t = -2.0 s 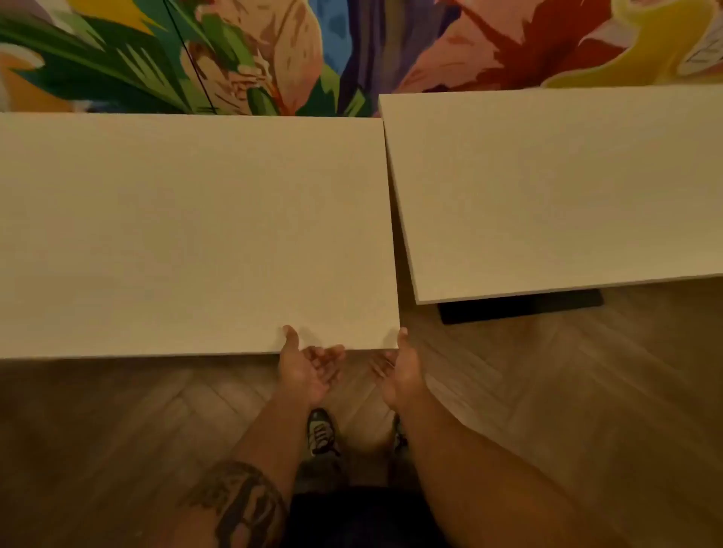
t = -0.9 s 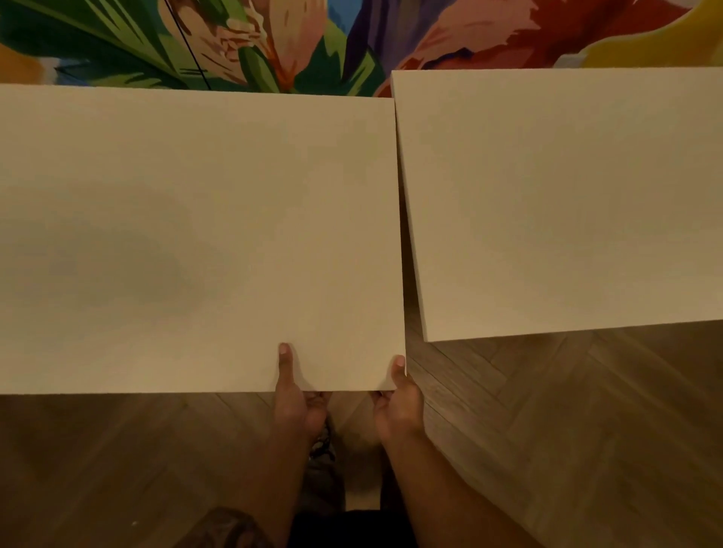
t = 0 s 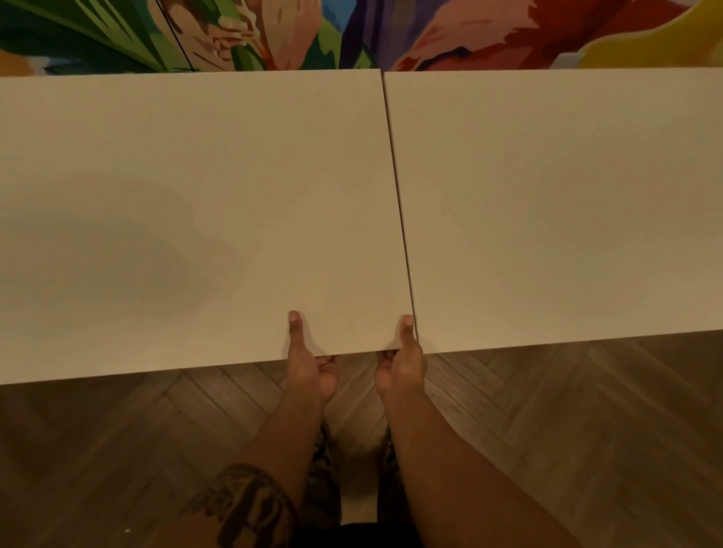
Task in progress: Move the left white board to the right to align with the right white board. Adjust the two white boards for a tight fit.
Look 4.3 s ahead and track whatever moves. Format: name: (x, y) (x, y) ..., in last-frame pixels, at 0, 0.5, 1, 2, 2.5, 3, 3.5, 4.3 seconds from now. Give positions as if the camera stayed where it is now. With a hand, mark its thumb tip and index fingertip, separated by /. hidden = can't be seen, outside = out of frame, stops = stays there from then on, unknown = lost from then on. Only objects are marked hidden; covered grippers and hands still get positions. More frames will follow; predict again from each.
white rectangular tabletop board: (576, 205) (576, 205) (576, 205) (591, 210) (602, 211) (606, 209) (599, 205) (597, 213)
left hand: (303, 311)/(320, 315) (303, 313)/(319, 321) (305, 317)/(321, 327) (390, 337)/(388, 343) (443, 342)/(437, 343) (449, 336)/(443, 342) (444, 328)/(438, 334) (440, 342)/(435, 347)
right hand: (402, 314)/(393, 323) (400, 318)/(397, 329) (399, 320)/(396, 334) (472, 324)/(452, 327) (467, 332)/(449, 332) (459, 329)/(441, 338) (451, 318)/(432, 329) (443, 329)/(444, 334)

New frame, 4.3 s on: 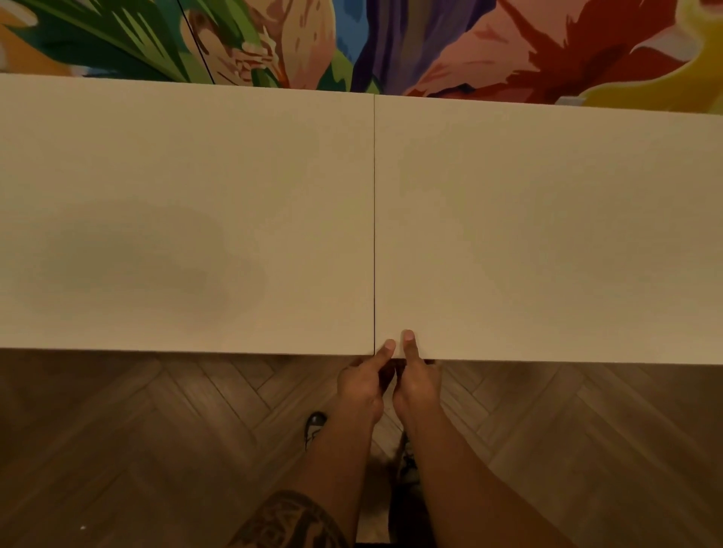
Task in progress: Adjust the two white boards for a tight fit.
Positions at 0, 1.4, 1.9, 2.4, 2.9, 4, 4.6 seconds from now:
white rectangular tabletop board: (175, 217) (175, 218) (170, 218) stops
left hand: (398, 347)/(396, 354) (365, 331)/(370, 349) (336, 329)/(342, 335) (334, 329)/(340, 335) (334, 329)/(339, 337) (334, 334)/(342, 342) (335, 327)/(344, 334)
right hand: (403, 334)/(408, 343) (401, 330)/(394, 339) (365, 335)/(357, 341) (373, 344)/(361, 344) (352, 334)/(344, 339) (350, 342)/(347, 348) (357, 336)/(352, 337)

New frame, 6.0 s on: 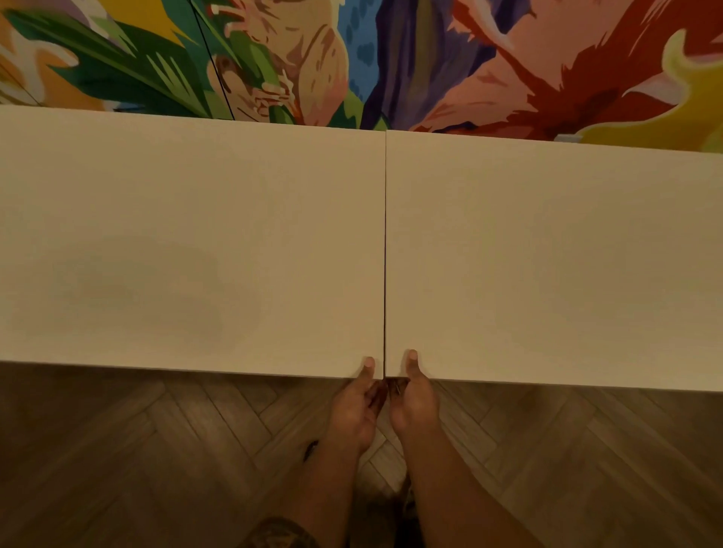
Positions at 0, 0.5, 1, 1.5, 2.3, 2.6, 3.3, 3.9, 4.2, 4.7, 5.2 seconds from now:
white rectangular tabletop board: (182, 244) (182, 244) (195, 241) (193, 242) (195, 238) (196, 238) (199, 238) (197, 239) (198, 239) (206, 238) (206, 238)
white rectangular tabletop board: (566, 262) (561, 262) (552, 256) (552, 256) (552, 256) (552, 256) (552, 256) (552, 256) (552, 256) (552, 257) (544, 253)
left hand: (374, 361)/(380, 368) (401, 369)/(395, 372) (358, 353)/(367, 364) (350, 350)/(351, 358) (351, 349)/(352, 354) (351, 350)/(352, 355) (355, 352)/(357, 366) (352, 356)/(352, 369) (354, 355)/(353, 371) (413, 369)/(403, 377) (408, 367)/(404, 376)
right hand: (406, 352)/(394, 359) (402, 358)/(398, 359) (381, 363)/(374, 367) (373, 360)/(370, 367) (374, 358)/(376, 357) (374, 360)/(377, 360) (363, 364)/(362, 366) (363, 370)/(363, 373) (365, 368)/(363, 373) (428, 362)/(420, 366) (424, 362)/(416, 367)

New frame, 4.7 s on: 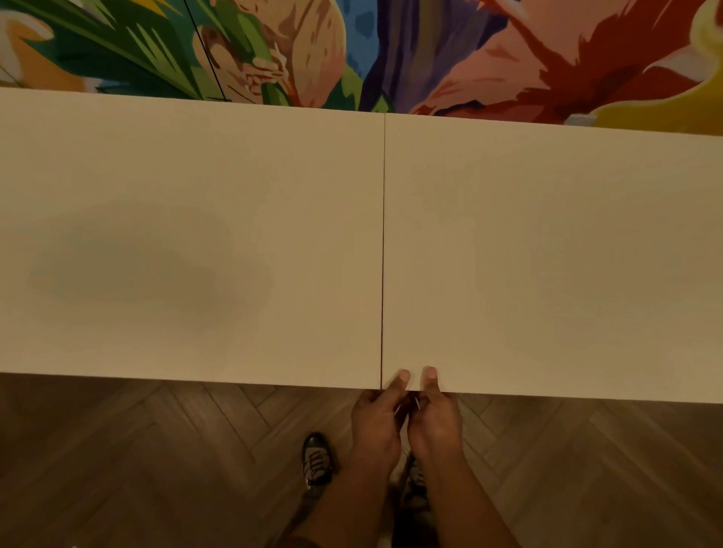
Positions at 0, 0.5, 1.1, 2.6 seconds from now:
left hand: (412, 380)/(401, 385) (406, 377)/(402, 384) (339, 359)/(351, 368) (348, 362)/(354, 365)
right hand: (428, 371)/(419, 373) (424, 371)/(415, 374) (400, 367)/(379, 365) (391, 365)/(372, 366)

